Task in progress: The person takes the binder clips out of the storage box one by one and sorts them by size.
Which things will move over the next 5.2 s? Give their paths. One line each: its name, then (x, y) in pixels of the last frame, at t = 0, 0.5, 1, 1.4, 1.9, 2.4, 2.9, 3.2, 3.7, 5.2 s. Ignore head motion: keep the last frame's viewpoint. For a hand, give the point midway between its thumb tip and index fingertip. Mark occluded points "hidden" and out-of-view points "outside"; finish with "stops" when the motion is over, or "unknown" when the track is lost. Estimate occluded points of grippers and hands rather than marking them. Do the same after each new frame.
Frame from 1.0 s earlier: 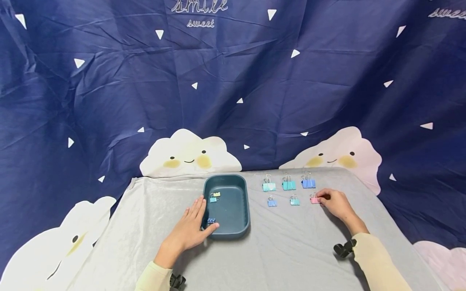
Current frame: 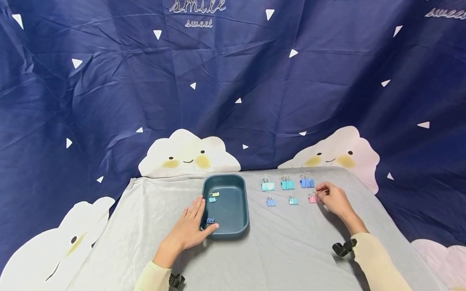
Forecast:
small blue binder clip: (210, 221) (210, 221) (210, 221) (210, 221) (210, 221) (210, 221) (213, 221) (214, 220) (216, 220) (228, 203)
right hand: (322, 191) (301, 184) (269, 180) (248, 184) (229, 194) (216, 212) (220, 224) (222, 222) (222, 217) (234, 200)

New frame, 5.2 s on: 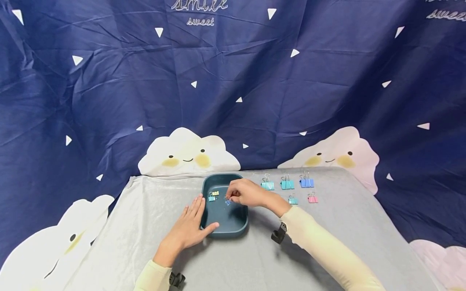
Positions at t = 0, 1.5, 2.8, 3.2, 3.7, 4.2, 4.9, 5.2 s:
small blue binder clip: (228, 202) (262, 198) (274, 221) stops
right hand: (234, 200) (269, 198) (283, 219) (283, 221) (284, 222) (284, 220) (268, 201) (249, 191)

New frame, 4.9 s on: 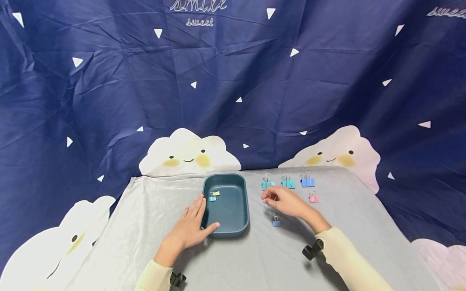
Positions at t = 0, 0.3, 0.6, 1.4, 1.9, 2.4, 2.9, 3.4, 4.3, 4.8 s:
small yellow binder clip: (216, 193) (216, 193) (216, 193) (216, 198) (215, 201) (217, 201) (219, 201) (221, 201) (233, 195) (242, 193)
right hand: (269, 201) (250, 191) (236, 188) (217, 188) (219, 205) (219, 209) (222, 205) (228, 198) (240, 192) (249, 191)

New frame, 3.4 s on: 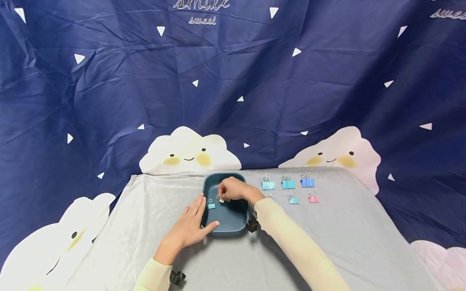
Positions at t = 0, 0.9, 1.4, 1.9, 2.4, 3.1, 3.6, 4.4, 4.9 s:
small yellow binder clip: (221, 200) (233, 194) (242, 192) (256, 192) (273, 195) (293, 206) (300, 216) stops
right hand: (228, 198) (240, 192) (249, 191) (263, 191) (281, 194) (301, 205) (307, 215) stops

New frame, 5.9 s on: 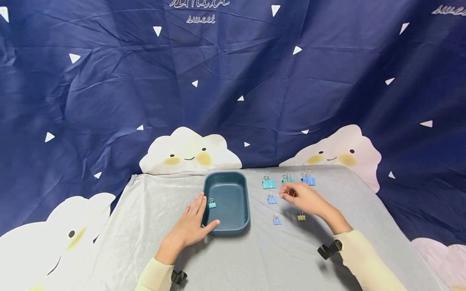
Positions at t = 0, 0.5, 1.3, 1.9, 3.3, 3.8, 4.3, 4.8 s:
small teal binder clip: (212, 205) (212, 205) (212, 205) (212, 205) (213, 202) (215, 198) (222, 195) (238, 190)
right hand: (286, 197) (259, 188) (224, 189) (218, 197) (219, 198) (222, 195) (230, 192) (244, 187)

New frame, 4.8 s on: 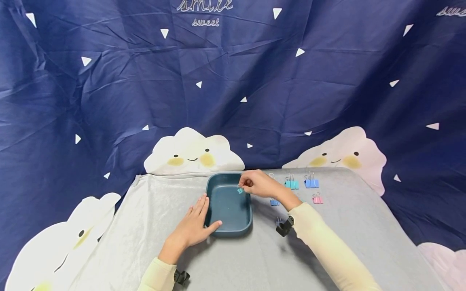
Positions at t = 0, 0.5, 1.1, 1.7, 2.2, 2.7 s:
small teal binder clip: (240, 191) (261, 187) (289, 189) (314, 202) (322, 213) (323, 217)
right hand: (247, 188) (268, 184) (297, 188) (320, 200) (329, 212) (330, 216)

